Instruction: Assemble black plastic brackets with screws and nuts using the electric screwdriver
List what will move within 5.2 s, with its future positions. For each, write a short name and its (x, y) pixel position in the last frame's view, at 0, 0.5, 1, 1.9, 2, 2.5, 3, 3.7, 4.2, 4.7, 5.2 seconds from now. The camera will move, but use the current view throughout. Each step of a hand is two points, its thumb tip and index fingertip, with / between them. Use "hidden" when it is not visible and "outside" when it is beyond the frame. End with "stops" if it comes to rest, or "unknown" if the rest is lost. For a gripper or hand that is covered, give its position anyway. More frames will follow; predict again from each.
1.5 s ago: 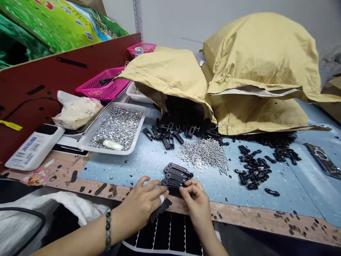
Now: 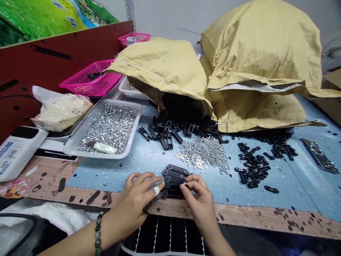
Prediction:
bunch of black plastic brackets: (175, 181) (174, 179) (174, 180) (174, 180) (175, 179) (175, 180) (174, 181) (167, 182) (177, 182) (177, 182) (182, 182)
strip of black adhesive pads: (153, 204) (157, 206) (160, 197) hidden hidden hidden (156, 189) (165, 170) (158, 186) hidden hidden
left hand: (151, 197)/(169, 187) (146, 203)/(168, 191) (157, 195)/(170, 193) (154, 194)/(175, 181) (157, 193)/(176, 180) (157, 176)/(170, 166) (152, 185)/(170, 175) (159, 178)/(176, 170) (154, 181)/(173, 170) (162, 180)/(176, 168) (175, 199)/(181, 159)
right hand: (181, 185)/(182, 195) (177, 182)/(177, 194) (173, 188)/(177, 181) (180, 176)/(183, 184) (179, 177)/(185, 183) (181, 174)/(183, 182) (179, 168)/(181, 178) (171, 178)/(167, 175) (183, 164)/(187, 175) (184, 165)/(187, 173) (189, 185)/(196, 170)

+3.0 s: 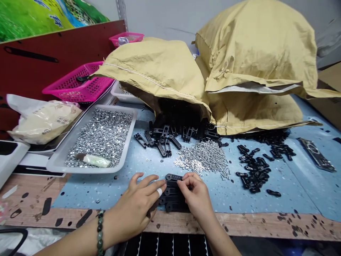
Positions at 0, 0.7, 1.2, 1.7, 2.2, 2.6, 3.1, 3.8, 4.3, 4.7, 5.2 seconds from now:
bunch of black plastic brackets: (174, 193) (166, 196) (178, 192) (177, 192) (183, 193) (179, 192) (185, 194) (181, 194) (185, 194) (183, 195) (180, 194)
strip of black adhesive pads: (155, 205) (164, 184) (157, 201) hidden hidden hidden hidden hidden hidden hidden hidden
left hand: (150, 201)/(169, 188) (158, 194)/(176, 183) (152, 195)/(173, 181) (161, 193)/(176, 179) (176, 214)/(181, 169) (176, 205)/(184, 175) (178, 207)/(185, 176) (172, 203)/(183, 176) (177, 204)/(183, 177) (176, 203)/(187, 176) (176, 202)/(186, 178)
right hand: (179, 179)/(182, 190) (171, 193)/(166, 190) (183, 175)/(187, 186) (184, 175)/(188, 184) (191, 198)/(197, 180) (188, 195)/(189, 177) (193, 200)/(197, 181) (181, 205)/(184, 185) (188, 216)/(193, 198) (187, 212)/(191, 194) (189, 194)/(188, 176)

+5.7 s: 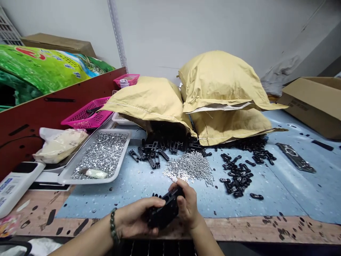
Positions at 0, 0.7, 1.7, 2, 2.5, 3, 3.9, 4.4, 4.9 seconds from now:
bunch of black plastic brackets: (165, 210) (156, 204) (162, 200) (158, 197) (158, 196) (157, 194) (154, 198) (154, 197) (153, 192)
strip of black adhesive pads: hidden (130, 198) (147, 222) (140, 255) (144, 253) (145, 230) (135, 246) (135, 247) hidden
left hand: (166, 202)/(169, 210) (131, 213)/(150, 199) (154, 217)/(159, 192) (142, 237)/(159, 220) (150, 238)/(162, 217) (144, 236)/(157, 208) (144, 234)/(155, 208) (142, 237)/(154, 210) (144, 246)/(154, 219)
right hand: (179, 198)/(173, 183) (162, 185)/(157, 177) (174, 200)/(174, 203) (168, 201)/(169, 205) (169, 204)/(169, 205) (152, 225)/(146, 226) (161, 202)/(163, 202) (163, 202)/(166, 199) (145, 232)/(139, 237)

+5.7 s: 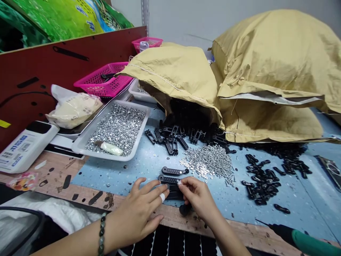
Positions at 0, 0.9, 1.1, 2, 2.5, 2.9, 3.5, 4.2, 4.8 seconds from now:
sheet of black adhesive pads: (172, 242) (172, 242) (172, 242) (181, 237) (179, 229) (176, 241) (163, 241) (153, 226) (153, 226)
strip of black adhesive pads: hidden hidden hidden (234, 243) outside outside outside outside (165, 195)
left hand: (160, 213)/(173, 193) (162, 210)/(177, 192) (160, 209)/(176, 193) outside outside outside outside outside (158, 200)/(172, 191)
right hand: (179, 185)/(179, 187) (181, 190)/(179, 181) (189, 201)/(182, 188) (228, 242)/(230, 235) outside/(255, 255) outside outside outside (201, 195)/(200, 203)

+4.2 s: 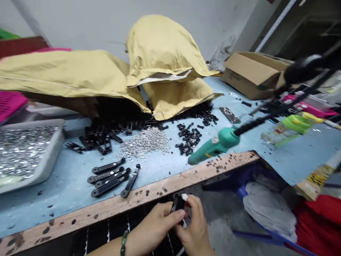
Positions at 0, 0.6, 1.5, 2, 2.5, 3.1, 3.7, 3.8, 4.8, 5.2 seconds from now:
bunch of black plastic brackets: (113, 178) (113, 178) (103, 184) (88, 184) (104, 184) (88, 188) (106, 176) (106, 176) (107, 184) (31, 228)
strip of black adhesive pads: (178, 204) (85, 194) (83, 185) (82, 181) (83, 180) (85, 179) (40, 179) (43, 176) stops
left hand: (180, 206)/(187, 221) (70, 203)/(90, 187) (78, 196)/(95, 183) (66, 185)/(86, 176) (82, 193)/(94, 175) (69, 197)/(83, 180) (17, 201)/(34, 178) (35, 202)/(39, 174) (111, 190)/(111, 171) (30, 250)/(18, 208)
right hand: (178, 215)/(186, 198) (114, 173)/(120, 181) (104, 175)/(107, 179) (84, 178)/(86, 182) (104, 165)/(107, 172) (78, 178)/(73, 172) (45, 172)/(45, 161) (80, 166)/(75, 152) (115, 184)/(103, 169) (118, 162)/(116, 153)

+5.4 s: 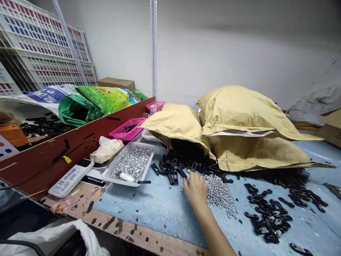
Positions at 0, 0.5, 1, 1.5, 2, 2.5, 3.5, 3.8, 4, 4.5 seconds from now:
black plastic bracket arm: hidden (183, 204) (187, 198) (191, 217) (195, 202) (198, 213) (191, 218) stops
black plastic bracket arm: hidden hidden hidden hidden hidden hidden (191, 191) (194, 196) (199, 198) (201, 211)
small black plastic hook: hidden hidden (226, 178) (197, 219) (205, 206) (206, 221) (198, 229) stops
small black plastic hook: hidden hidden hidden hidden hidden hidden (243, 204) (205, 199) (207, 201) (213, 222)
right hand: (187, 177)/(187, 171) (190, 201)/(185, 198) (226, 188)/(220, 182) (201, 224)/(194, 222) (213, 216)/(208, 211) (206, 225)/(202, 221) (249, 207)/(242, 203) (207, 201)/(203, 200) (210, 203)/(208, 203) (209, 218)/(208, 219)

